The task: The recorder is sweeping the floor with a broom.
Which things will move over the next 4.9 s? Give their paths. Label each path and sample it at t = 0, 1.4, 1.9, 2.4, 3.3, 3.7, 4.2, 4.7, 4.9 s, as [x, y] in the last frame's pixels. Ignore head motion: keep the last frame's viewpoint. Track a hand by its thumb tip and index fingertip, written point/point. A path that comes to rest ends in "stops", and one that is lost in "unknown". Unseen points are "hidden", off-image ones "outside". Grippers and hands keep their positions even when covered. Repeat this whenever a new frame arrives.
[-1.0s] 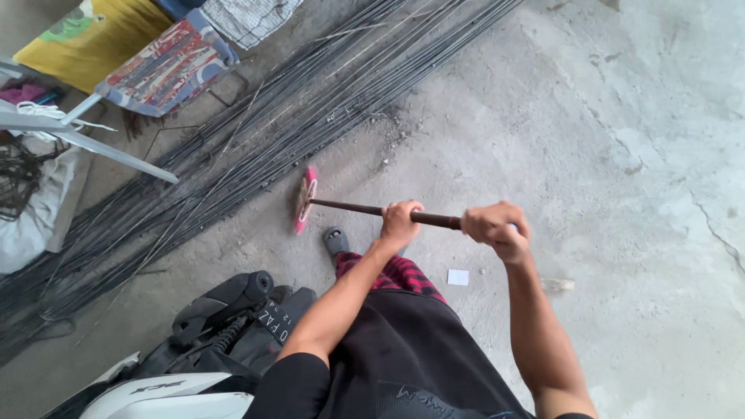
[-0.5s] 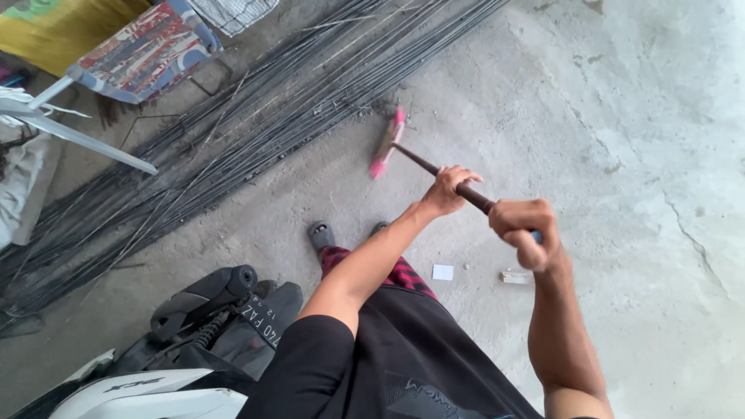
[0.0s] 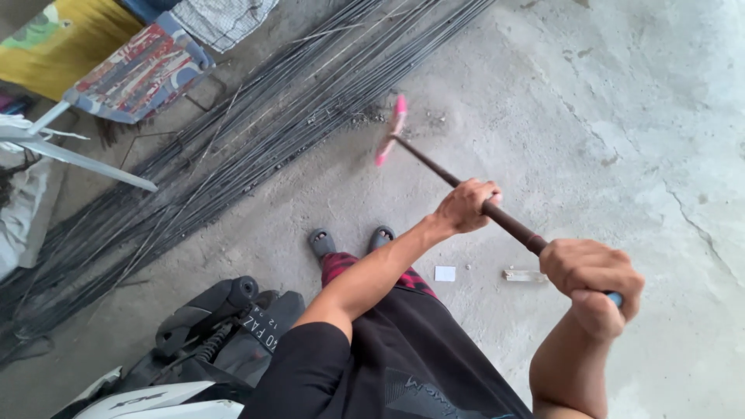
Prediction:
pink broom with brown handle: [452, 180] [482, 86] [435, 105] [526, 87] [468, 113] [544, 80] [573, 81] [415, 132] [425, 114]
left hand: [497, 199]/[496, 198] [519, 130]/[518, 135] [474, 126]/[471, 126] [546, 117]/[545, 119] [491, 129]/[488, 132] [560, 110]/[556, 113] [598, 118]/[594, 121] [437, 135]/[434, 139] [454, 120]/[451, 124]
right hand: [579, 303]/[581, 298] [593, 156]/[598, 160] [603, 114]/[600, 124] [659, 123]/[658, 130] [631, 103]/[629, 115] [674, 110]/[673, 119] outside [546, 80]/[548, 96] [556, 65]/[551, 83]

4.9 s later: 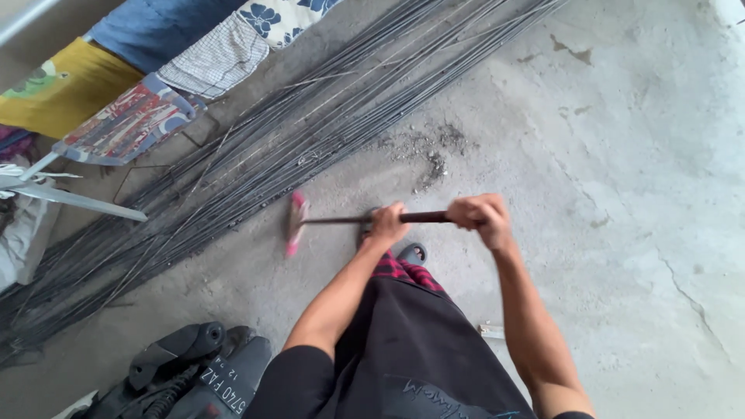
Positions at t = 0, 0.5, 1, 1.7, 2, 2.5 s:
pink broom with brown handle: [363, 219] [450, 178] [382, 213] [448, 214] [446, 239] [307, 281]
left hand: [405, 211]/[403, 214] [493, 197]/[490, 204] [428, 214]/[424, 216] [483, 220]/[485, 219] [498, 239]/[499, 238] [359, 246]/[359, 250]
right hand: [473, 211]/[469, 224] [573, 247]/[572, 256] [525, 222]/[525, 237] [536, 290]/[537, 295] [649, 329]/[635, 333] [448, 264]/[448, 270]

